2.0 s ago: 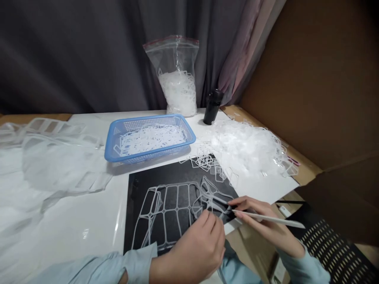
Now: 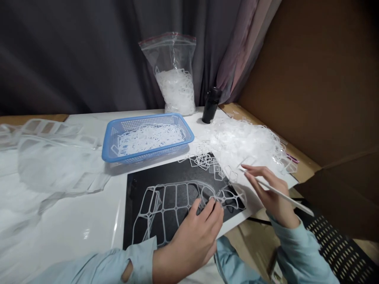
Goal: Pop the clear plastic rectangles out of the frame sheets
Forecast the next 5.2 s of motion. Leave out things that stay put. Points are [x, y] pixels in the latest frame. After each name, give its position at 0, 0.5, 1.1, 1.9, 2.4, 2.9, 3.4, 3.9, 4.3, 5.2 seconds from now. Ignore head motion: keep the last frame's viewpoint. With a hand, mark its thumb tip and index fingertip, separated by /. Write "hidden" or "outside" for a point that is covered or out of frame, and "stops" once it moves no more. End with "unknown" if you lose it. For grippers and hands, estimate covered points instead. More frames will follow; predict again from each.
white craft knife: [278, 193] [264, 217] [259, 216] [282, 229] [287, 197] [264, 182] [245, 196] [237, 186] [232, 145] [224, 157]
translucent plastic lattice frame: [176, 209] [176, 209] [176, 209] [177, 208] [176, 209] [176, 209] [157, 225] stops
large bunch of clear plastic rectangles: [203, 160] [203, 160] [203, 160] [203, 160] [203, 160] [203, 160] [203, 160] [203, 160] [205, 174] [205, 174]
left hand: [222, 240]/[224, 210] [222, 239]/[221, 212] [219, 232]/[220, 214] [221, 236]/[219, 215] [221, 233]/[219, 214] [212, 243]/[209, 233] [180, 176]/[172, 175] [179, 174]/[175, 174] [204, 177]/[203, 158] [207, 162]/[206, 158]
right hand: [249, 177]/[248, 178] [233, 212]/[230, 216] [230, 216]/[227, 217] [244, 196]/[239, 195] [251, 169]/[249, 169] [238, 173]/[237, 174] [234, 178]/[239, 185] [219, 175]/[230, 176] [216, 137]/[222, 144] [210, 154]/[217, 157]

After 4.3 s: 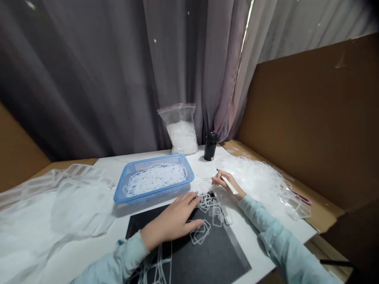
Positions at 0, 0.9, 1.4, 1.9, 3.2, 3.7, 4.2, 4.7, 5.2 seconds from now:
white craft knife: [228, 185] [223, 197] [226, 184] [229, 180] [225, 182] [227, 176] stops
large bunch of clear plastic rectangles: [203, 217] [204, 216] [203, 218] [203, 218] [208, 220] [206, 221] [209, 222] [207, 232] [202, 226]
left hand: [202, 220]/[202, 198] [207, 202]/[206, 198] [211, 194]/[208, 191] [212, 196]/[211, 186] [212, 209]/[210, 203] [209, 199]/[205, 201] [212, 225]/[211, 215] [201, 246]/[205, 230] [193, 231]/[197, 224]
right hand: [212, 178]/[219, 183] [210, 194]/[217, 197] [219, 176]/[222, 180] [223, 171]/[226, 176] [225, 179]/[224, 178] [225, 174]/[227, 174] stops

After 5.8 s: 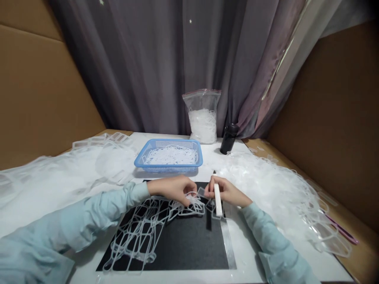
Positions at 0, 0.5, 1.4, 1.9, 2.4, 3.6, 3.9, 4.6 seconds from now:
white craft knife: [217, 197] [234, 171] [234, 171] [234, 172] [235, 171] [239, 169] stops
large bunch of clear plastic rectangles: [189, 204] [187, 194] hidden hidden hidden hidden hidden hidden
small bunch of clear plastic rectangles: [214, 206] [214, 206] [214, 206] [214, 206] [214, 206] [226, 215] [225, 218] [208, 198]
left hand: [186, 205]/[191, 200] [184, 192]/[189, 189] [175, 141]/[175, 138] [186, 188]/[185, 184] [203, 198]/[202, 198] [222, 221]/[223, 214] [219, 213]/[218, 209] [195, 204]/[197, 205]
right hand: [206, 194]/[214, 191] [228, 165]/[231, 170] [228, 166]/[231, 170] [228, 165]/[232, 171] [230, 165]/[233, 170] [233, 162]/[237, 167] stops

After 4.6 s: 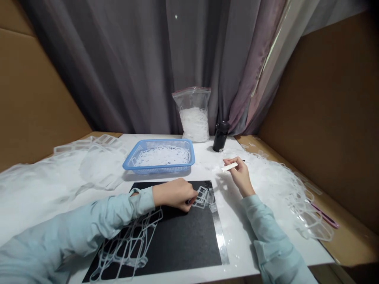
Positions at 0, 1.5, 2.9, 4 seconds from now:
white craft knife: [231, 166] [232, 165] [221, 176] [168, 200]
translucent plastic lattice frame: [129, 243] [129, 243] [98, 263] hidden
left hand: [187, 204]/[190, 205] [176, 154]/[178, 148] [117, 242]/[125, 243] [104, 250]/[117, 244]
right hand: [225, 160]/[229, 165] [226, 159]/[226, 164] [213, 172]/[213, 166] [159, 196]/[154, 188]

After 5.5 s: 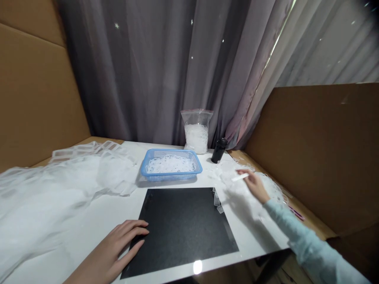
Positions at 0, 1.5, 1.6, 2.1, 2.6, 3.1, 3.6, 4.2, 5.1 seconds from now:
white craft knife: [240, 177] [267, 170] [269, 167] [262, 165] [262, 156] [193, 203] [195, 203] [194, 202] [239, 171]
frame sheet filled with clear rectangles: hidden hidden hidden hidden hidden hidden [104, 175] [123, 137] [186, 207]
right hand: [242, 174]/[236, 174] [264, 167]/[265, 165] [267, 165]/[267, 163] [261, 162]/[261, 161] [256, 153]/[257, 153] [180, 188]/[185, 192] [181, 192]/[186, 196] [181, 191]/[186, 197] [238, 158]/[231, 170]

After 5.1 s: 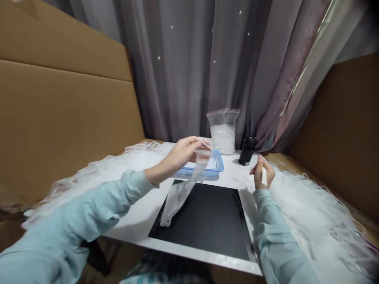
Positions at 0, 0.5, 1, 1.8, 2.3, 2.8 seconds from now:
white craft knife: [264, 172] [274, 171] [196, 192] [190, 200] [190, 201] [190, 195]
frame sheet filled with clear rectangles: [185, 188] [204, 207] [195, 209] [202, 208] stops
left hand: [206, 143]/[211, 148] [206, 181]/[206, 183] [176, 223]/[179, 215] [190, 235]/[191, 226] [188, 237]/[190, 225] [191, 238]/[196, 229]
right hand: [261, 156]/[254, 170] [265, 152]/[260, 161] [178, 188]/[175, 192] [176, 204]/[172, 203] [176, 205]/[172, 203] [176, 199]/[174, 202]

